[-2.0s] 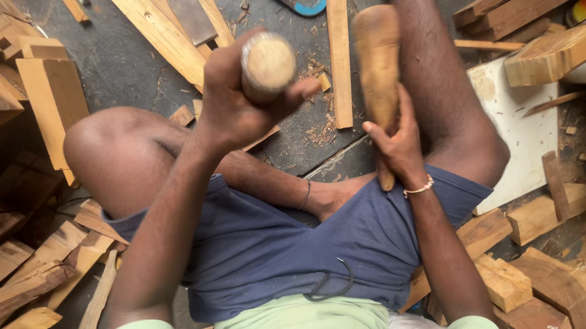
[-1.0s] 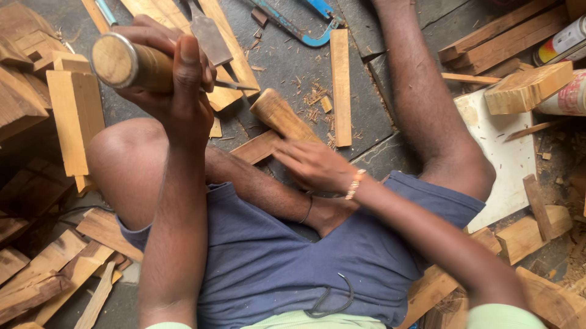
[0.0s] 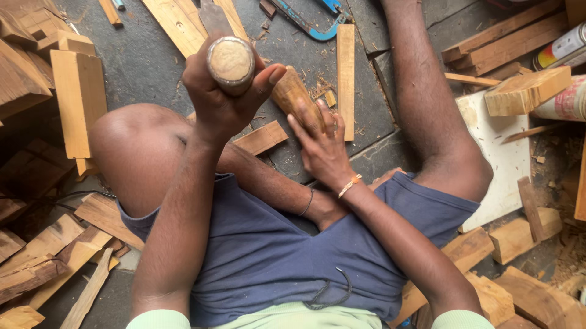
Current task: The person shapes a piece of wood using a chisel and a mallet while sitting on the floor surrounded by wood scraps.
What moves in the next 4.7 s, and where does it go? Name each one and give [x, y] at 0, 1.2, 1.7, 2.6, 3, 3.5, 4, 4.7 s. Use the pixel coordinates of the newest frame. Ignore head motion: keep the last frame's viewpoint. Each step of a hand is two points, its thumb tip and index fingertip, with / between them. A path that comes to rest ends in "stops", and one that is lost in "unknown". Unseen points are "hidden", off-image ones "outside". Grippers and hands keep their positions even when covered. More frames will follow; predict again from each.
wooden-handled chisel: [233, 69] [226, 77] [219, 76] [299, 112] [313, 122] [314, 107] [328, 115] [330, 106]
wooden club mallet: [300, 105] [320, 77] stops
left hand: [280, 70]/[256, 64] [226, 38]/[225, 44] [190, 23]/[195, 40] [331, 116]/[313, 102] [342, 134]/[330, 116] [341, 116]/[325, 105] [344, 131]/[342, 108] [351, 122]/[342, 98]
right hand: [307, 145]/[290, 115] [305, 134]/[304, 124] [309, 135]/[311, 127] [311, 143]/[324, 116] [311, 143]/[321, 118] [316, 156]/[328, 115] [316, 150]/[327, 133] [334, 137]/[335, 121]

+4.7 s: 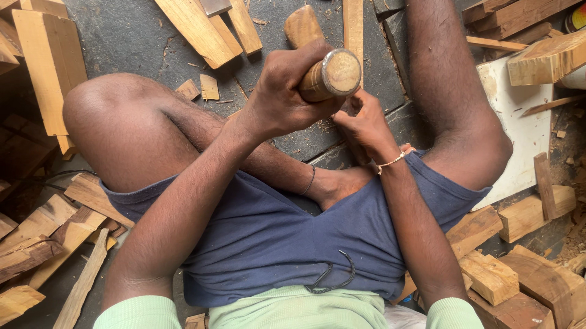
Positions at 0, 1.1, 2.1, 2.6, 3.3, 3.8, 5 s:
wooden club mallet: [316, 50] [316, 50] [316, 50] [316, 50] [316, 50] [316, 50] [440, 85]
left hand: [350, 97]/[341, 69] [347, 93]/[340, 67] [351, 94]/[343, 66] [351, 96]/[342, 66] [351, 93]/[342, 69] [350, 93]/[336, 71] [339, 94]/[329, 73]
right hand: [333, 114]/[334, 96] [330, 106]/[335, 84] [328, 99]/[335, 83] [330, 99]/[336, 83] [331, 97]/[335, 83] [331, 97]/[335, 80] [416, 99]/[432, 53]

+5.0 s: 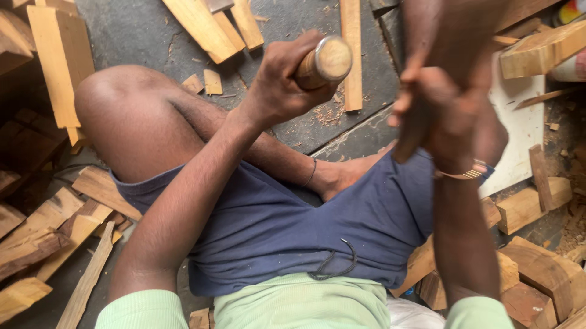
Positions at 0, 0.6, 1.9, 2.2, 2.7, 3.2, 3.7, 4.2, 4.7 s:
wooden-handled chisel: [322, 65] [316, 69] [327, 80] [323, 79] [315, 70] [308, 82] [286, 39] [301, 59] [308, 77]
wooden club mallet: [444, 64] [468, 81] [389, 144] [391, 137] [533, 126] [355, 85] [390, 106] [363, 101] [370, 103]
left hand: [342, 84]/[332, 63] [336, 83]/[323, 69] [344, 99]/[334, 80] [342, 92]/[335, 71] [334, 87]/[327, 70] [335, 87]/[329, 76] [320, 48]/[298, 48] [327, 71]/[310, 61] [336, 87]/[319, 77]
right hand: [419, 86]/[433, 42] [423, 134]/[441, 94] [372, 172]/[376, 160] [370, 173]/[380, 156] [472, 165]/[499, 115] [374, 171]/[399, 108] [362, 162]/[391, 120] [350, 150]/[370, 110] [360, 138]/[366, 115]

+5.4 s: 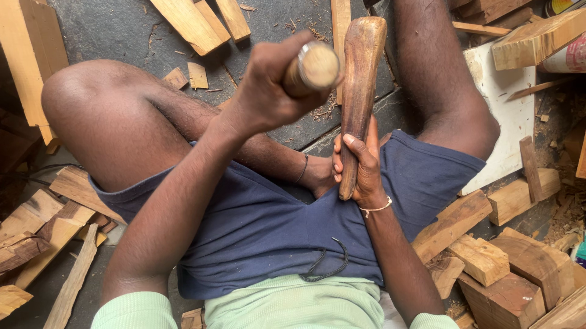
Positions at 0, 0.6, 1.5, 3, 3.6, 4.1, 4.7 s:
wooden-handled chisel: [309, 70] [319, 74] [303, 73] [300, 57] [289, 50] [291, 45] [290, 55]
wooden club mallet: [358, 101] [358, 99] [380, 90] [375, 105] [475, 67] outside [581, 113]
left hand: [338, 89]/[328, 70] [339, 93]/[331, 67] [326, 87]/[313, 69] [321, 71]/[310, 59] [309, 63]/[301, 57] [309, 61]/[297, 53] [305, 67]/[294, 56]
right hand: [349, 135]/[360, 106] [347, 136]/[361, 104] [363, 181]/[383, 145] [350, 162]/[364, 129] [389, 164]/[403, 111] [424, 145]/[452, 93] [421, 128]/[459, 60]

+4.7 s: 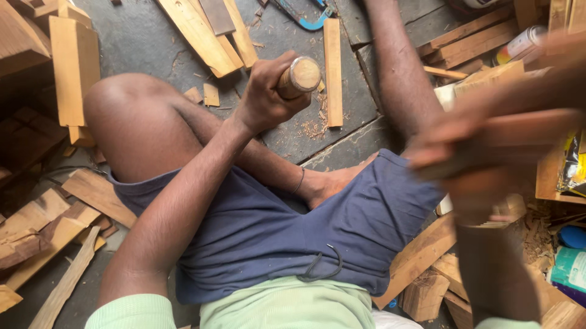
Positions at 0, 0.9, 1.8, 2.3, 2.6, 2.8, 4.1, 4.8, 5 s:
wooden-handled chisel: [298, 79] [293, 89] [274, 74] [288, 86] [299, 95] [305, 102] [314, 98] [300, 99] [311, 91]
wooden club mallet: [513, 119] [333, 77] [352, 134] [352, 133] [351, 133] [351, 133] [357, 128] [341, 98] [423, 99]
left hand: [309, 89]/[301, 80] [318, 92]/[287, 94] [300, 78]/[284, 78] [310, 91]/[296, 92] [319, 105]/[305, 95] [325, 114]/[314, 98] [329, 112]/[319, 96] [327, 104]/[322, 88] [323, 104]/[311, 92]
right hand: [403, 133]/[427, 85] [354, 161]/[368, 120] [340, 169]/[343, 162] [339, 166]/[343, 161] [339, 166]/[343, 161] [339, 166]/[343, 161] [342, 167]/[348, 161] [372, 169]/[391, 122] [385, 150]/[406, 114]

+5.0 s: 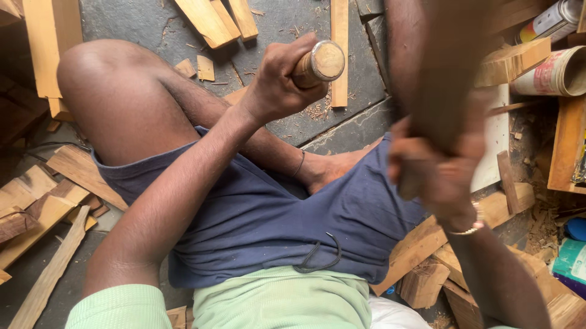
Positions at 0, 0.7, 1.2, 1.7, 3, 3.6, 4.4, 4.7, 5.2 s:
wooden-handled chisel: [317, 66] [319, 67] [315, 67] [306, 72] [282, 28] [275, 46] [260, 35] outside outside
wooden club mallet: [444, 78] [531, 114] [392, 71] [364, 79] [355, 91] [361, 70] [283, 97] [375, 49] [408, 63]
left hand: [329, 81]/[317, 67] [329, 80]/[315, 69] [326, 79]/[315, 65] [320, 81]/[319, 55] [320, 37]/[303, 39] [307, 53]/[294, 54] [269, 42]/[254, 37] outside [386, 23]/outside
right hand: [397, 134]/[422, 95] [418, 138]/[441, 108] [377, 142]/[402, 108] [369, 155]/[391, 121] [343, 123]/[346, 120] [345, 127]/[353, 113] [341, 163]/[353, 104] [350, 111]/[361, 98] [380, 102]/[385, 89]

